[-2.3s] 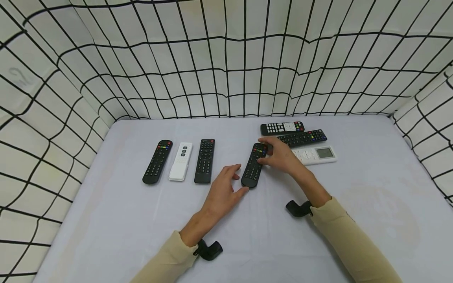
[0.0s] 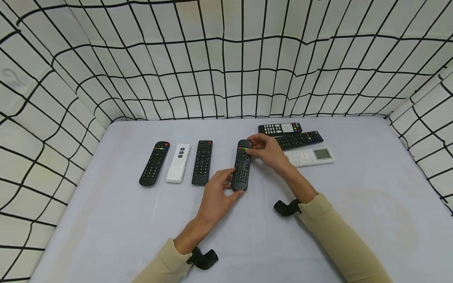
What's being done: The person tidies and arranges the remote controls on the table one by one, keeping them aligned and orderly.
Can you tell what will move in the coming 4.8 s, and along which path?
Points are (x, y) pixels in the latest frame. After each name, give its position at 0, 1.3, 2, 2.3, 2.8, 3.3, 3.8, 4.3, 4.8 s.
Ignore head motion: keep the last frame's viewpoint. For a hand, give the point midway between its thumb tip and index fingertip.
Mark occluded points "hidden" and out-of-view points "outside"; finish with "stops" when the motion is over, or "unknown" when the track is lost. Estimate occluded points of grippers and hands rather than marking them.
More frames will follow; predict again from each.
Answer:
rounded black remote: (242, 165) (231, 163) stops
left hand: (231, 181) (222, 177) (219, 176) (219, 176) (219, 176) (226, 173) (237, 172) (248, 167) (254, 164)
right hand: (238, 145) (226, 145) (224, 146) (224, 147) (226, 147) (237, 142) (257, 137) (275, 132) (288, 132)

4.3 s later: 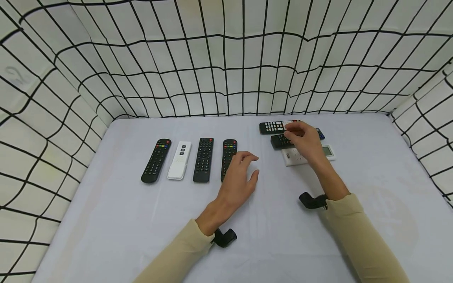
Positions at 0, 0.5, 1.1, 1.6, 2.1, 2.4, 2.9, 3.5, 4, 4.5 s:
long black remote: (284, 141) (284, 141) (284, 141) (297, 137) (297, 137) (297, 137) (297, 138) (296, 138) (293, 140) (290, 144)
left hand: (249, 165) (255, 162) (261, 158) (265, 150) (267, 145) (268, 144) (267, 144) (268, 144) (268, 151) (269, 159)
right hand: (276, 130) (290, 129) (304, 130) (311, 132) (310, 134) (311, 135) (310, 135) (310, 132) (306, 128) (300, 125)

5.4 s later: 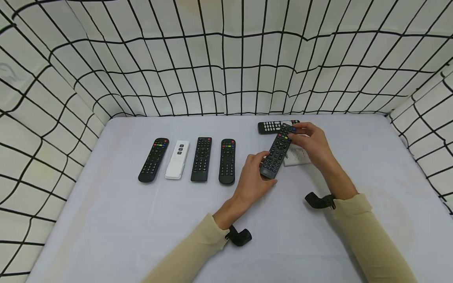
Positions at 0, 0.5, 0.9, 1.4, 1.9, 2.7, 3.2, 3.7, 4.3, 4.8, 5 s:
long black remote: (278, 151) (275, 153) (272, 155) (268, 158) (266, 158) (259, 158) (256, 159) stops
left hand: (264, 166) (262, 168) (260, 169) (257, 173) (256, 173) (251, 173) (248, 174) (246, 174) (246, 175) (246, 174) (251, 170)
right hand: (282, 130) (277, 132) (273, 134) (268, 136) (264, 135) (254, 136) (250, 138) (248, 140) (248, 141) (252, 137) (258, 134)

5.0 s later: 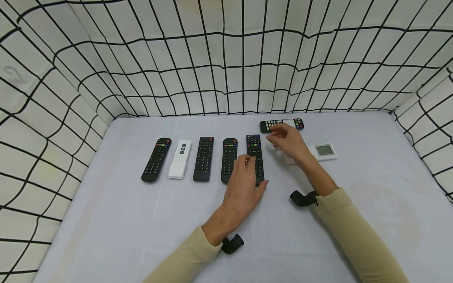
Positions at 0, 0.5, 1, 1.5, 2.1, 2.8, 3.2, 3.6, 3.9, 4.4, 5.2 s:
white remote with display: (316, 153) (316, 153) (316, 153) (316, 153) (316, 153) (309, 153) (311, 154) (311, 154) (311, 154) (310, 152) (305, 153)
left hand: (252, 170) (269, 164) (277, 164) (275, 162) (276, 159) (278, 155) (279, 155) (280, 157) (281, 158) (284, 161) (282, 165)
right hand: (260, 133) (279, 131) (297, 134) (309, 137) (318, 142) (323, 150) (323, 150) (322, 150) (321, 147) (318, 141) (312, 138)

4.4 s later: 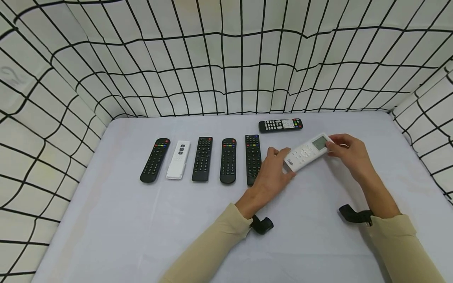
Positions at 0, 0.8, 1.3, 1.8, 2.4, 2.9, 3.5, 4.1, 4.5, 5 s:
white remote with display: (309, 152) (304, 152) (301, 153) (299, 155) (297, 154) (294, 155) (288, 157) (286, 158) (285, 159) (282, 160)
left hand: (283, 161) (280, 165) (279, 165) (282, 167) (283, 168) (283, 169) (279, 170) (277, 172) (275, 173) (274, 174)
right hand: (317, 141) (311, 138) (306, 136) (304, 138) (299, 135) (294, 136) (286, 138) (281, 139) (279, 140) (276, 142)

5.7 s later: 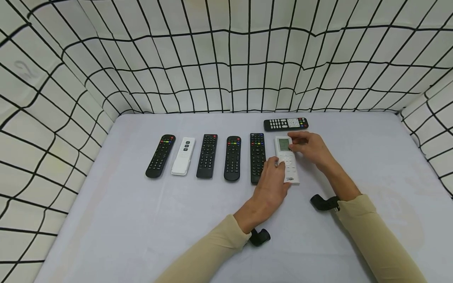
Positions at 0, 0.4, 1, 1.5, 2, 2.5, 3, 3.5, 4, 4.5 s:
black remote with white buttons: (286, 124) (286, 124) (286, 124) (286, 124) (286, 124) (286, 124) (287, 124) (293, 122) (299, 122) (304, 123)
left hand: (277, 174) (278, 169) (274, 150) (272, 137) (269, 129) (266, 125) (265, 124) (267, 124) (271, 128) (277, 134)
right hand: (280, 142) (281, 139) (289, 133) (297, 129) (297, 127) (297, 126) (296, 126) (303, 120) (305, 115) (309, 113)

